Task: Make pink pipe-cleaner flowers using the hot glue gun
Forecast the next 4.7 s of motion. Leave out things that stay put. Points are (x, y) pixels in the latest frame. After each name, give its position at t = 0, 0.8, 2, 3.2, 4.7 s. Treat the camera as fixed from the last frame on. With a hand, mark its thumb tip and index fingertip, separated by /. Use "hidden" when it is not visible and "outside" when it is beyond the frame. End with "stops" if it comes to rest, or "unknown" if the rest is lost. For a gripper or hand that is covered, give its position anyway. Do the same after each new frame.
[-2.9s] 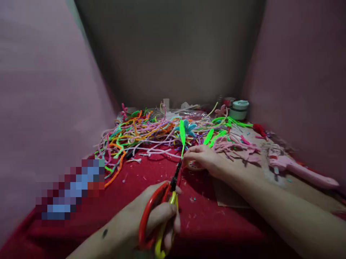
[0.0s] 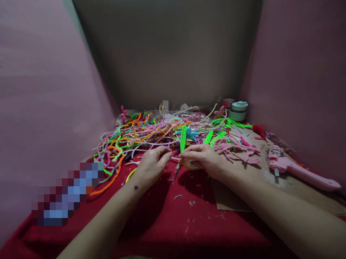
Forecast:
blue pipe-cleaner flower with green leaf: (185, 140) (186, 140) (179, 134) (175, 131) (168, 132)
yellow tape roll: (192, 163) (188, 158) hidden hidden (223, 172)
left hand: (174, 154)/(175, 156) (179, 162)/(178, 162) (181, 159)/(177, 163) (183, 151)/(182, 157) (177, 147)/(173, 141)
right hand: (183, 155)/(181, 160) (190, 163)/(178, 138) (185, 186)/(182, 187) (179, 166)/(185, 170) (179, 158)/(178, 169)

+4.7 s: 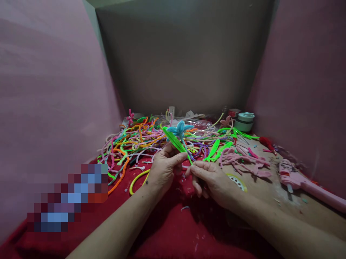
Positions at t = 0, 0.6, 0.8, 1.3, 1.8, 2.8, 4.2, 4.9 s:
blue pipe-cleaner flower with green leaf: (180, 138) (178, 143) (176, 142) (183, 138) (190, 135) (166, 156) (230, 121) (232, 120)
left hand: (188, 155)/(184, 148) (187, 156)/(191, 152) (181, 152)/(185, 147) (179, 166)/(191, 161) (191, 153)/(190, 155) (175, 148)/(171, 155) (195, 165)/(190, 172) (191, 161)/(189, 166)
right hand: (190, 166)/(188, 178) (190, 168)/(190, 182) (190, 169)/(189, 181) (194, 164)/(192, 174) (193, 162)/(193, 172) (188, 178)/(182, 177) (236, 127)/(238, 127) (207, 149)/(201, 149)

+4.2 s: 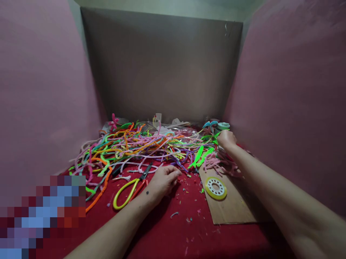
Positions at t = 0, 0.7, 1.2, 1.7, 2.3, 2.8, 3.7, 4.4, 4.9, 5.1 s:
left hand: (183, 172)/(179, 179) (179, 167)/(177, 173) (156, 159)/(159, 160) (161, 157)/(162, 161) (160, 156)/(161, 158) (157, 157)/(161, 155) (146, 157)/(155, 152) (146, 156)/(152, 155) (141, 154)/(147, 153) (142, 154)/(147, 154)
right hand: (216, 135)/(218, 135) (193, 156)/(188, 156) (189, 164)/(184, 166) (182, 180)/(179, 182) (180, 178)/(178, 180) (181, 178)/(177, 181) (166, 156)/(163, 157) (163, 155)/(163, 156) (174, 154)/(173, 158) (173, 155)/(172, 159)

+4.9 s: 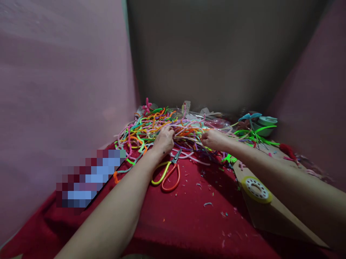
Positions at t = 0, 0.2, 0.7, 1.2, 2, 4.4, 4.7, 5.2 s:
pink hot glue gun: (334, 194) (334, 194) (334, 194) (334, 194) (334, 194) (266, 112) (248, 135) (250, 139)
thin flower stem with yellow stamens: (201, 135) (199, 138) (209, 150) (199, 143) (206, 136) (190, 128) (198, 127) (199, 128)
left hand: (171, 138)/(176, 138) (171, 138)/(176, 139) (183, 136)/(185, 136) (199, 135)/(198, 142) (213, 132)/(211, 135) (198, 124)/(196, 128) (204, 128)/(200, 132) (207, 130)/(202, 131)
right hand: (205, 142)/(204, 147) (205, 143)/(203, 148) (210, 150)/(214, 156) (206, 160)/(208, 165) (206, 166)/(209, 172) (249, 125)/(251, 123) (236, 146)/(232, 143) (237, 148)/(233, 146)

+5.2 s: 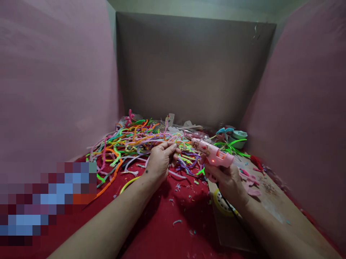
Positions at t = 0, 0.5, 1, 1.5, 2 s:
pink hot glue gun: (215, 155) (281, 144) (275, 142) (282, 142) (264, 149)
thin flower stem with yellow stamens: (174, 143) (198, 159) hidden hidden hidden
pink pipe-cleaner petal: hidden hidden hidden (229, 166) (233, 159)
left hand: (180, 146)/(177, 146) (206, 168)/(206, 169) (226, 171)/(227, 173) (230, 166)/(226, 169) (227, 166)/(224, 171)
right hand: (205, 163)/(203, 161) (256, 146)/(258, 148) (253, 145)/(258, 151) (256, 145)/(257, 149) (241, 154)/(235, 150)

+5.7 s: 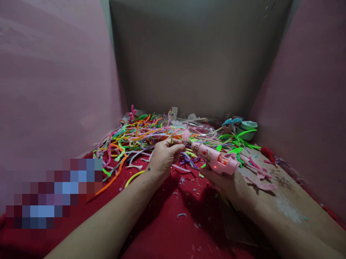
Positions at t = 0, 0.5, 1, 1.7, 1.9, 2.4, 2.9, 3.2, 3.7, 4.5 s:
pink hot glue gun: hidden hidden (227, 158) (306, 208) (304, 208) (319, 222) stops
thin flower stem with yellow stamens: (171, 144) (170, 145) (168, 144) (175, 146) (178, 148) (186, 155) (183, 153) (184, 153) (195, 154) (202, 156)
pink pipe-cleaner petal: (185, 137) (185, 136) (184, 134) (191, 140) (195, 141) (205, 151) (205, 150) (215, 147) (217, 149) (219, 149)
left hand: (187, 146)/(183, 146) (186, 145)/(182, 145) (183, 144)/(180, 143) (191, 150)/(187, 148) (196, 153)/(191, 151) (205, 162)/(201, 164) (203, 159)/(196, 160) (191, 144)/(195, 152) (204, 155)/(206, 157) (205, 159)/(203, 161)

